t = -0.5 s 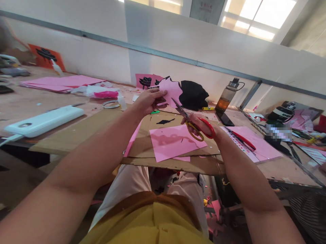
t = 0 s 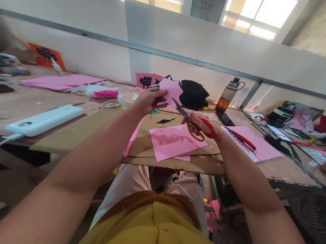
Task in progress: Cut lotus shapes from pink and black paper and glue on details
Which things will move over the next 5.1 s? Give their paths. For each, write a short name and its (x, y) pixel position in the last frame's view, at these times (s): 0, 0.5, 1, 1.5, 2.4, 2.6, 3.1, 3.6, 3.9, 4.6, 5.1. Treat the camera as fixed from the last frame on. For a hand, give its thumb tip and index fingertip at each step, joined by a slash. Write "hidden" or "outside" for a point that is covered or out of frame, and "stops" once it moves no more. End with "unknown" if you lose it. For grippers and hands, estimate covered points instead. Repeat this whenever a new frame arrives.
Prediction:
scissors with red and yellow handles: (190, 119) (189, 119) (189, 119) (189, 119) (188, 119) (188, 119) (188, 118) (188, 118) (189, 116) (191, 115) (193, 111)
right hand: (190, 112)/(182, 126) (189, 113)/(185, 127) (185, 114)/(184, 127) (186, 115)/(185, 126) (185, 116)/(184, 127) (185, 115)/(184, 126) (185, 115)/(184, 126) (185, 114)/(184, 126) (186, 113)/(184, 123) (189, 109)/(182, 119) (191, 108)/(188, 114)

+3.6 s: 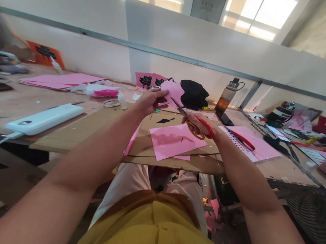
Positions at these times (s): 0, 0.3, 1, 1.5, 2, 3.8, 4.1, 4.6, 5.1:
scissors with red and yellow handles: (188, 117) (188, 116) (191, 114) (193, 111) (194, 114) (188, 115) stops
pink and black paper lotus cutout: (173, 92) (171, 89) (172, 87) (174, 89) (172, 99) (170, 114) stops
left hand: (171, 93)/(164, 93) (170, 92)/(164, 91) (173, 92)/(168, 91) (173, 94)/(170, 94) (164, 90)/(164, 89) (182, 102)/(171, 108) stops
right hand: (185, 114)/(184, 126) (186, 113)/(183, 123) (189, 109)/(182, 118) (190, 108)/(187, 114) (189, 108)/(188, 116) (190, 111)/(184, 123) stops

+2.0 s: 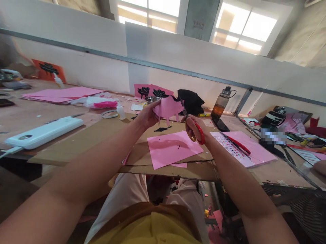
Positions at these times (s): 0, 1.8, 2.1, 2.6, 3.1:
pink and black paper lotus cutout: (169, 108) (166, 123) stops
left hand: (160, 100)/(161, 99) (177, 111)/(168, 117) stops
right hand: (184, 117)/(184, 124) (185, 119)/(181, 131) stops

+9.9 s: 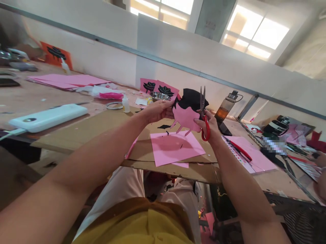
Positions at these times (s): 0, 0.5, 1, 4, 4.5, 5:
scissors with red and yellow handles: (203, 114) (202, 115) (204, 115) hidden hidden (187, 123)
pink and black paper lotus cutout: (186, 115) (187, 114) (189, 110) (172, 98) stops
left hand: (177, 100)/(176, 108) (185, 115)/(182, 112) (183, 108)/(183, 110) (175, 98)/(171, 97) stops

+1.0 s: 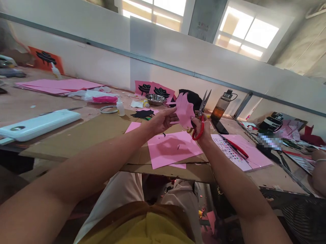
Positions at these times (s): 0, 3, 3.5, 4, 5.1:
scissors with red and yellow handles: (200, 115) hidden hidden (183, 124) (184, 124)
pink and black paper lotus cutout: (184, 110) (167, 99) stops
left hand: (178, 109)/(179, 111) (170, 99)/(166, 99) stops

